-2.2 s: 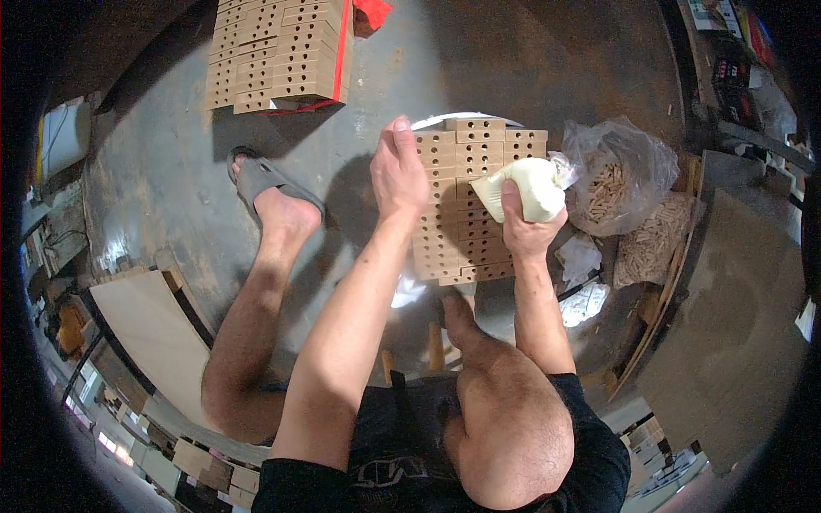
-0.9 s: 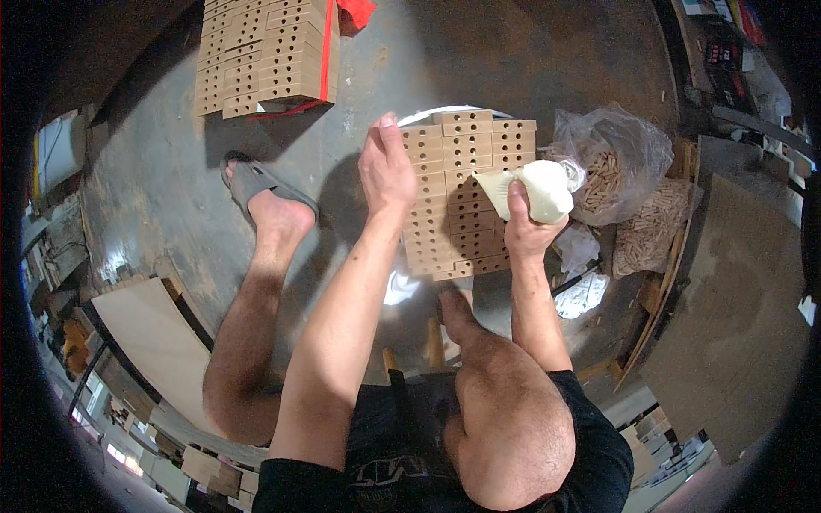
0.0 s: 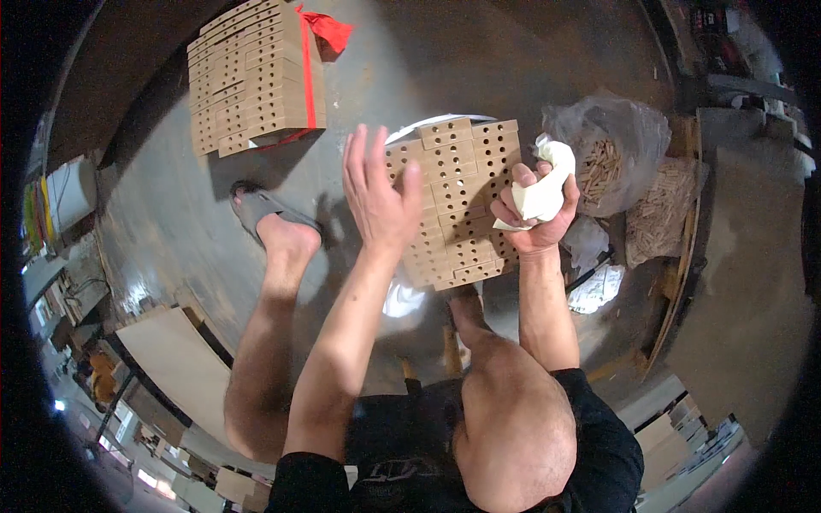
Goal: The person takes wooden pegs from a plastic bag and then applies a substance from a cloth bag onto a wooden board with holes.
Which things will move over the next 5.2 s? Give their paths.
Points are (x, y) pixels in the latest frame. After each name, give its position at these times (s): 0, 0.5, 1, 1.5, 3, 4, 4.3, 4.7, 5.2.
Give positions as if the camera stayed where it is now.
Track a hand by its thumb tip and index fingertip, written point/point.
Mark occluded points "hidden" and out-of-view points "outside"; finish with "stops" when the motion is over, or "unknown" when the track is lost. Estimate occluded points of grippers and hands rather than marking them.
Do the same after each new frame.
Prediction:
pale yellow glue piping bag: (544, 189) (543, 190) (542, 188) (528, 185) (465, 187) (466, 193) (452, 199) (486, 194) (471, 196)
left hand: (411, 164)/(382, 133) (465, 232)/(453, 184) (466, 237)/(458, 201) (359, 414)/(353, 415) (414, 432)/(398, 387) stops
right hand: (573, 171)/(545, 163) (571, 178)/(544, 170) (575, 178)/(546, 170) (535, 176)/(514, 161) (440, 190)/(451, 168) (440, 198)/(454, 179) (419, 209)/(433, 185) (467, 199)/(473, 178) (444, 201)/(453, 184)

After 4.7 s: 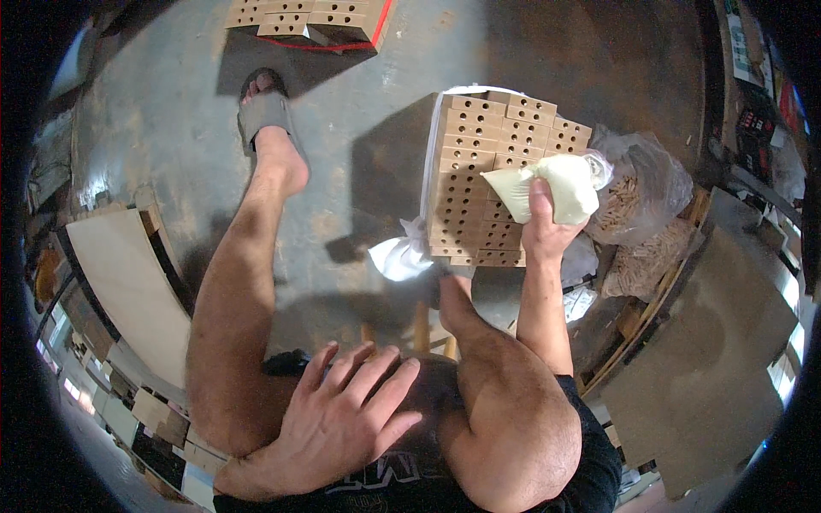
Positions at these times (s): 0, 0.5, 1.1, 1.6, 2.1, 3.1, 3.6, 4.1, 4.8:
pale yellow glue piping bag: (553, 187) (534, 183) (527, 192) (549, 203) (528, 195) (532, 212) (539, 212) (542, 223) (514, 217)
right hand: (533, 184)/(545, 167) (506, 176)/(519, 164) (510, 188)/(523, 176) (514, 204)/(535, 180) (486, 193)/(511, 172) (505, 209)/(522, 190) (523, 208)/(534, 195) (512, 215)/(525, 201) (485, 214)/(511, 196)

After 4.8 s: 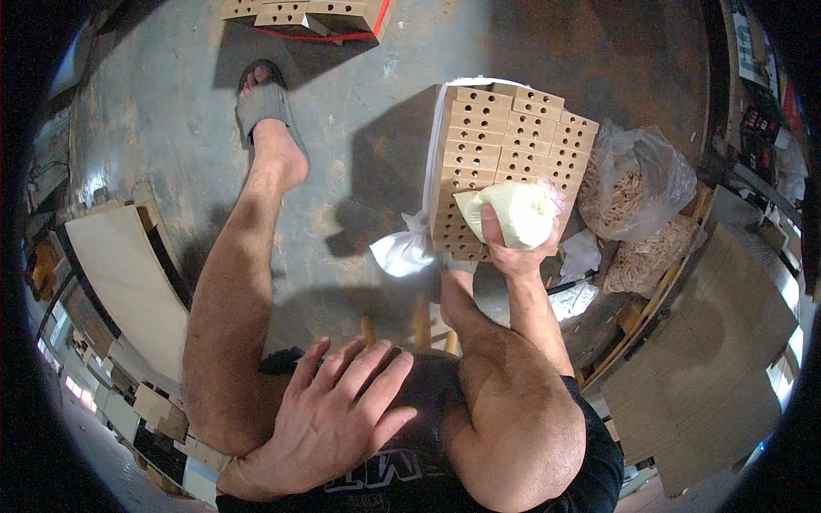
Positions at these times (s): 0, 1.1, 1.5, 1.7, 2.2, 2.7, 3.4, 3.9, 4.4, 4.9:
pale yellow glue piping bag: (513, 212) (534, 227) (512, 223) (505, 223) (535, 227) (517, 228) (509, 231) (536, 236) (517, 233) (659, 329)
left hand: (410, 417)/(401, 361) (411, 416)/(400, 361) (410, 415)/(403, 362) (409, 414)/(400, 362) (413, 418)/(404, 362) (408, 417)/(399, 362) (409, 416)/(402, 363) (408, 417)/(398, 363) (406, 415)/(398, 362) (379, 387)/(371, 346)
right hand: (483, 209)/(510, 191) (506, 225)/(519, 206) (478, 228)/(520, 203) (470, 227)/(514, 201) (502, 232)/(521, 204) (489, 225)/(520, 206) (480, 238)/(506, 214) (492, 284)/(524, 246) (484, 237)/(533, 218) (686, 335)/(695, 295)

